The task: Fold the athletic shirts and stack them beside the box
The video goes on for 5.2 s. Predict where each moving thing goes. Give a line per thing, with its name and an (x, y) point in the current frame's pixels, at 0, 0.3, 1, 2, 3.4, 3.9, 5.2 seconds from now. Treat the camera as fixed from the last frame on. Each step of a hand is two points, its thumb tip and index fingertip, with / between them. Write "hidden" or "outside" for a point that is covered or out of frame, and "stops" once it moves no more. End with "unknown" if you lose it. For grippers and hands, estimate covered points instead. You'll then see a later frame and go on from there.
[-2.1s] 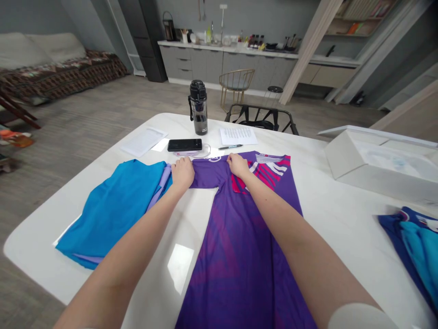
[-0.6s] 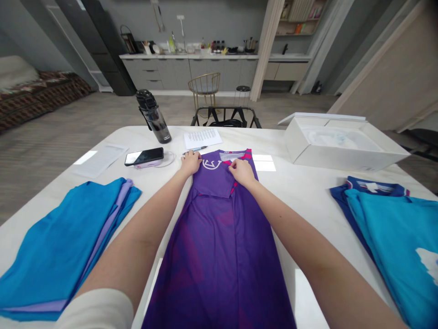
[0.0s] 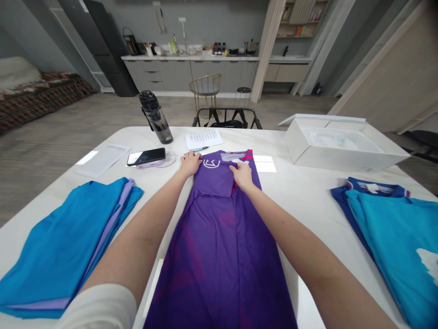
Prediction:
purple athletic shirt with magenta pattern: (223, 233) (223, 234) (230, 234) (230, 241) (229, 286) (238, 288) (239, 240)
left hand: (201, 160)/(201, 158) (201, 157)/(202, 157) (219, 159)/(219, 150) (215, 219)/(217, 207) outside outside (218, 193)/(223, 184)
right hand: (230, 166)/(232, 171) (231, 161)/(231, 168) (252, 165)/(257, 158) (232, 213)/(229, 203) (203, 286)/(199, 277) (232, 310)/(224, 292) (256, 178)/(261, 174)

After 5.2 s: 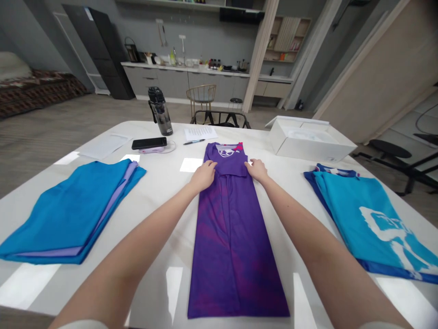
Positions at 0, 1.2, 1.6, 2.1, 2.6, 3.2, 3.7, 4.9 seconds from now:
purple athletic shirt with magenta pattern: (231, 212) (233, 207) (233, 205) (233, 211) (234, 207) (232, 209) (233, 213) (236, 224)
left hand: (214, 169)/(218, 164) (211, 142)/(211, 141) (222, 151)/(222, 149) (226, 159)/(225, 153) (230, 186)/(227, 174) (233, 214)/(226, 196) (236, 242)/(228, 215) (201, 284)/(204, 290)
right hand: (246, 162)/(250, 160) (247, 148)/(247, 147) (238, 149)/(240, 147) (236, 156)/(240, 151) (233, 177)/(234, 168) (233, 209)/(233, 194) (236, 236)/(235, 215) (279, 286)/(276, 283)

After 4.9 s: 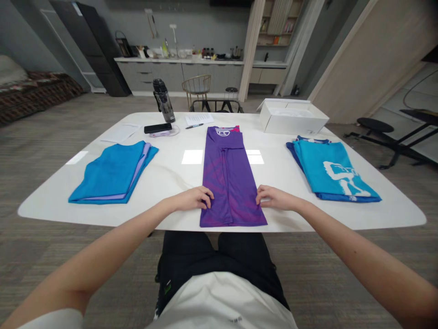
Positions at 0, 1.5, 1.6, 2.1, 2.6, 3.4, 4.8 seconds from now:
purple athletic shirt with magenta pattern: (229, 172) (227, 151) (226, 152) (226, 147) (226, 147) (226, 144) (224, 140)
left hand: (208, 207)/(210, 210) (217, 137)/(214, 138) (217, 138)/(214, 138) (215, 127)/(214, 127) (212, 127)/(211, 122) (218, 132)/(219, 127) (207, 156)/(210, 156)
right hand: (258, 205)/(257, 206) (239, 137)/(242, 138) (238, 140)/(241, 140) (237, 129)/(239, 131) (240, 127)/(240, 125) (233, 131)/(236, 128) (242, 156)/(240, 156)

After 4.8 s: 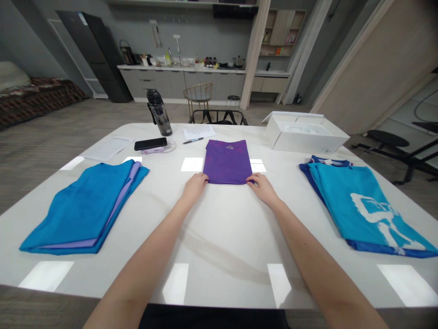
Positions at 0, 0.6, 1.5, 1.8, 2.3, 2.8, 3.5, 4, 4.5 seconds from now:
purple athletic shirt with magenta pattern: (227, 162) (228, 184) (230, 205) (230, 203) (229, 203) (232, 201) outside outside (403, 207)
left hand: (206, 181)/(209, 181) (202, 206)/(204, 206) (206, 181)/(205, 178) (209, 170)/(202, 168) (210, 172)/(208, 172) (210, 159)/(211, 162) (364, 156)/(352, 163) (377, 198)/(381, 202) unknown
right hand: (248, 182)/(246, 181) (257, 206)/(248, 204) (252, 183)/(251, 182) (247, 170)/(251, 173) (242, 172)/(245, 173) (257, 164)/(257, 163) outside outside outside

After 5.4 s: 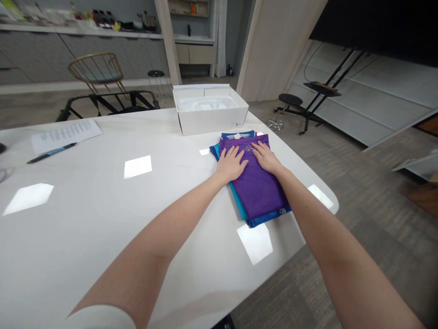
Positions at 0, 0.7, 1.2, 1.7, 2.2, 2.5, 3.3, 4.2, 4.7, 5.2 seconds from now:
blue athletic shirt with white print: outside outside outside outside outside outside (104, 212) (102, 239) (110, 240) hidden
left hand: (247, 159)/(244, 151) (253, 194)/(249, 176) (161, 215)/(169, 205) outside outside outside (80, 197)/(78, 191) (121, 177)/(128, 168) (118, 185)/(120, 188) unknown
right hand: (253, 150)/(251, 143) (256, 180)/(256, 167) (187, 198)/(187, 192) (9, 257)/(25, 256) outside/(6, 263) (17, 219)/(46, 215) (134, 189)/(137, 181) (81, 284)/(102, 256) (135, 179)/(144, 182) (106, 199)/(110, 191)

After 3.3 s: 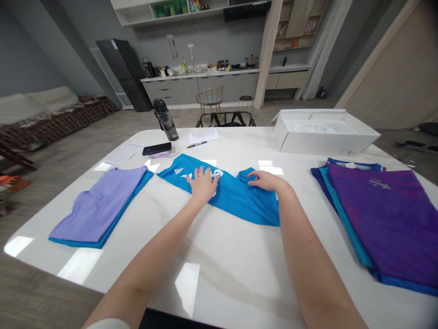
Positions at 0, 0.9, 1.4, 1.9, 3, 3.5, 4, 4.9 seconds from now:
blue athletic shirt with white print: (226, 192) (219, 211) (220, 213) hidden (207, 214) (205, 213) (204, 208) (211, 203)
left hand: (219, 176)/(214, 172) (239, 172)/(240, 167) (237, 177)/(236, 179) unknown
right hand: (248, 183)/(247, 178) (219, 232)/(226, 221) (248, 177)/(252, 181) (228, 183)/(227, 179) (229, 183)/(228, 178) (218, 181)/(218, 177) (220, 179)/(223, 183) (274, 164)/(277, 163)

